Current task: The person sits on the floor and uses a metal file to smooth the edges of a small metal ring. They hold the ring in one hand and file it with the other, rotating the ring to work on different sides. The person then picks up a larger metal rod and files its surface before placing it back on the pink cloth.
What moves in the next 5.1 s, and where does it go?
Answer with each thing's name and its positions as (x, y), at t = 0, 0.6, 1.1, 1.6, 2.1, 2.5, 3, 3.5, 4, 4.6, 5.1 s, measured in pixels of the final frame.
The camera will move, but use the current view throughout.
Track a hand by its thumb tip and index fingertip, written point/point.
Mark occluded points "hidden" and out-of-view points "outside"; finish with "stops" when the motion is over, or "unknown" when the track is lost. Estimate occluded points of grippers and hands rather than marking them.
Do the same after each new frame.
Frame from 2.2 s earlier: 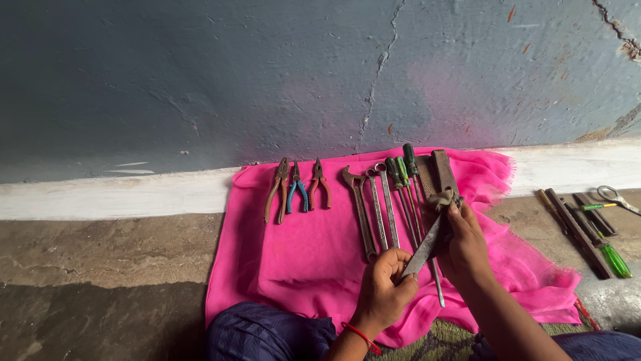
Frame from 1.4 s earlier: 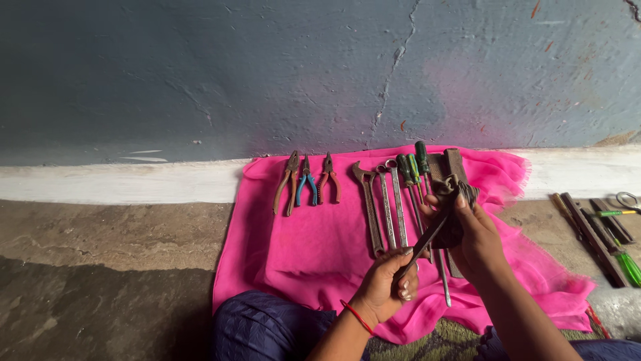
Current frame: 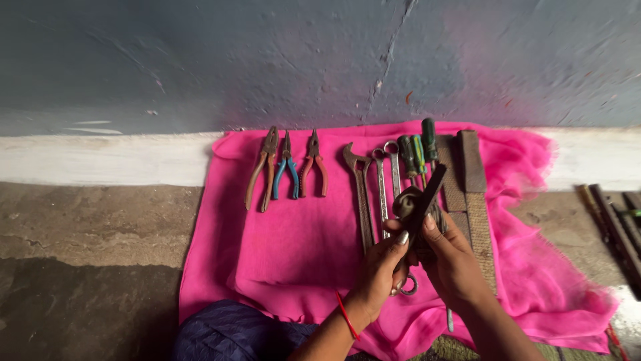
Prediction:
flat metal file: (421, 211) (421, 209) (422, 211) (427, 271) (442, 223) (419, 236) (423, 240) (417, 243) (439, 247) (443, 230) (444, 214)
dark olive rag: (413, 209) (430, 216) (443, 222) (432, 255) (386, 256) (455, 205) (456, 211) (440, 224) (483, 223) (491, 231) (440, 228)
left hand: (401, 235)/(410, 263) (416, 241)/(416, 242) (391, 227)/(386, 234) (402, 254)/(402, 285) (374, 238)/(394, 260) (382, 244)/(393, 273) (389, 250)/(396, 276) (382, 246)/(389, 273) (391, 247)/(404, 276) (394, 244)/(395, 265) (397, 242)/(409, 261)
right hand: (432, 219)/(408, 207) (429, 218)/(411, 209) (429, 223)/(416, 224) (420, 251)/(443, 252) (388, 273)/(386, 234) (456, 216)/(468, 173) (468, 212)/(478, 169) (447, 216)/(446, 206) (532, 204)/(496, 199) (522, 192)/(492, 226) (465, 207)/(435, 197)

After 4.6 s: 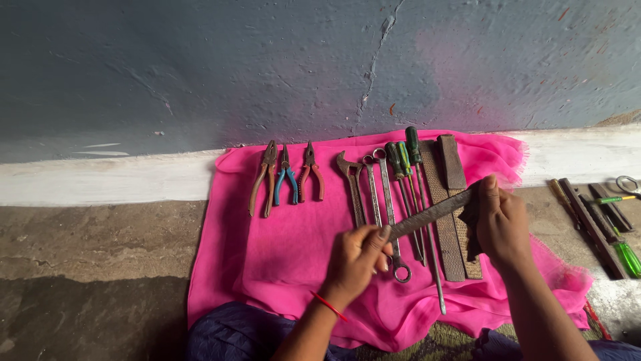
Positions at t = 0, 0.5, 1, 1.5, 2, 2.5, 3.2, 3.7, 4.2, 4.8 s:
flat metal file: (429, 216) (429, 202) (414, 196) (397, 237) (383, 230) (379, 231) (384, 218) (389, 216) (396, 222) (398, 217)
dark olive rag: (471, 216) (427, 215) (418, 220) (417, 232) (415, 234) (412, 236) (437, 221) (421, 182) (430, 173) (445, 166)
left hand: (386, 228)/(389, 249) (390, 229)/(402, 247) (363, 211)/(370, 230) (377, 218)/(385, 241) (366, 218)/(382, 227) (348, 216)/(366, 240) (371, 213)/(389, 214) (370, 218)/(393, 210) (374, 225)/(404, 211) (371, 225)/(402, 209)
right hand: (492, 179)/(471, 212) (446, 195)/(421, 189) (428, 208)/(416, 231) (424, 206)/(417, 227) (387, 243)/(381, 213) (428, 208)/(423, 206) (457, 188)/(423, 192) (423, 206)/(411, 198) (406, 219)/(419, 177) (416, 217)/(429, 174)

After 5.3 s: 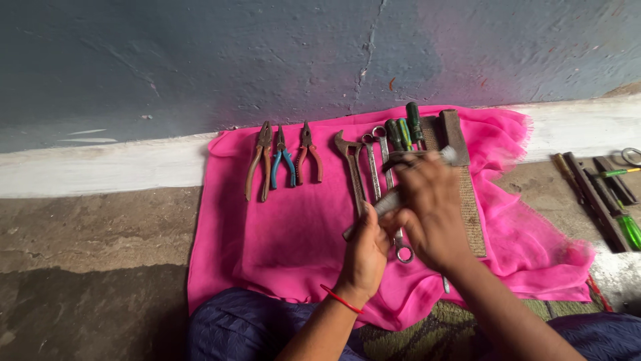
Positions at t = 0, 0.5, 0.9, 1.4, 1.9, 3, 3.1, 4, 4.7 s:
flat metal file: (391, 201) (391, 199) (352, 182) (413, 184) (436, 226) (426, 150) (424, 142) (439, 138) (440, 139)
dark olive rag: (406, 160) (414, 211) (398, 211) (385, 204) (440, 199) (533, 175) (531, 174) (520, 173) (521, 171)
left hand: (365, 205)/(400, 200) (391, 211)/(399, 197) (363, 193)/(374, 197) (401, 227)/(404, 220) (430, 238)/(421, 250) (425, 165)/(418, 151) (423, 154)/(417, 142) (437, 167)/(437, 149) (442, 175)/(435, 149)
right hand: (395, 212)/(405, 167) (413, 184)/(404, 199) (412, 194)/(407, 189) (405, 199)/(393, 197) (458, 164)/(447, 177) (567, 150)/(559, 157) (563, 149)/(555, 157) (546, 147)/(538, 155) (549, 141)/(540, 150)

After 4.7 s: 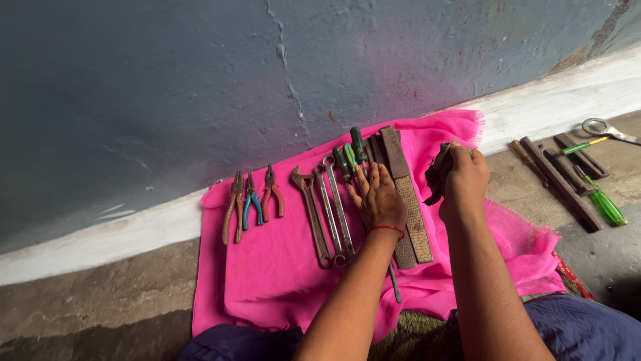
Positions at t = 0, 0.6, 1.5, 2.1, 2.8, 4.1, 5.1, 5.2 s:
dark olive rag: (439, 173) outside (529, 198) (457, 229) (328, 284) (356, 250) (366, 250) (380, 239)
ribbed metal rod: (560, 183) (560, 183) (546, 193) (434, 242) (347, 251) (341, 272) (362, 259) (372, 253)
left hand: (388, 187)/(378, 164) (449, 208)/(452, 195) (479, 227)/(481, 210) (375, 235)/(374, 194) (356, 285)/(348, 280) (352, 307)/(347, 297) (359, 269)/(372, 270) (348, 263)/(355, 264)
right hand: (456, 141)/(449, 151) outside (548, 213)/(557, 212) (458, 255)/(447, 246) (321, 266)/(325, 250) (346, 229)/(360, 228) (369, 221)/(357, 228) (385, 208)/(370, 225)

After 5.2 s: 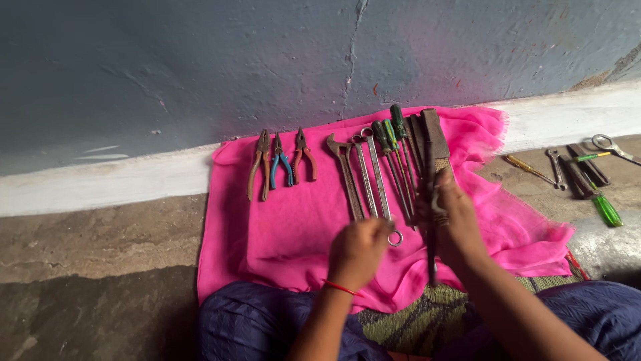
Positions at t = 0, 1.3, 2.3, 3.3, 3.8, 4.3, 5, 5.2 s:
dark olive rag: (433, 206) (377, 240) (463, 185) (444, 188) (413, 212) (472, 175) (409, 198) (410, 204)
ribbed metal rod: (431, 216) (419, 197) (422, 209) (414, 207) (411, 223) (417, 201) (408, 216) (400, 205)
left hand: (392, 227)/(391, 231) (356, 219)/(378, 231) (401, 236)/(386, 248) (394, 229)/(383, 244) (405, 234)/(408, 256) (401, 231)/(390, 251) (394, 227)/(395, 225) (361, 209)/(375, 214)
right hand: (445, 177)/(422, 192) (378, 234)/(368, 213) (483, 156)/(456, 162) (467, 165)/(440, 160) (427, 194)/(411, 187) (481, 177)/(494, 144) (401, 202)/(394, 201) (404, 208)/(409, 219)

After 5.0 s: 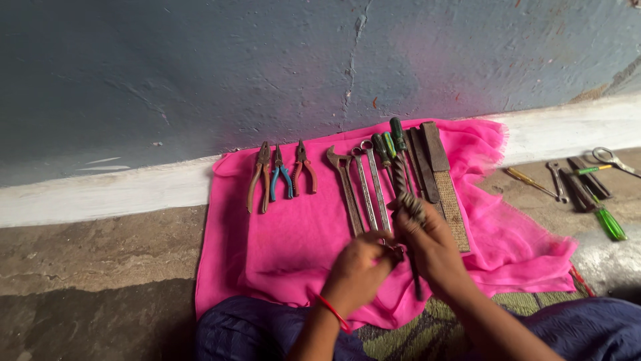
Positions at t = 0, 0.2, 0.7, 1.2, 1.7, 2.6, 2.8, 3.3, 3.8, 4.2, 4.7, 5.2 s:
dark olive rag: (410, 211) (410, 216) (434, 195) (410, 198) (380, 221) (455, 178) (446, 180) (426, 184) (416, 208) (455, 211) (410, 220) (368, 228)
ribbed metal rod: (409, 229) (400, 217) (391, 217) (398, 223) (395, 218) (411, 211) (395, 208) (397, 212) (400, 218) (411, 228) (403, 220) (396, 210)
left hand: (394, 240)/(395, 237) (361, 221)/(374, 226) (342, 220)/(366, 241) (361, 235)/(379, 252) (348, 236)/(369, 253) (356, 232)/(373, 258) (349, 227)/(366, 244) (348, 226)/(361, 256) (352, 231)/(362, 261) (367, 232)/(373, 242) (348, 232)/(368, 236) (342, 230)/(361, 251)
right hand: (401, 214)/(394, 213) (404, 220)/(409, 231) (425, 200)/(434, 190) (424, 189)/(414, 185) (385, 223)/(385, 204) (470, 176)/(462, 166) (379, 232)/(381, 199) (424, 193)/(443, 153) (413, 204)/(409, 170) (445, 178)/(448, 202) (354, 270)/(350, 230) (378, 246)/(367, 209)

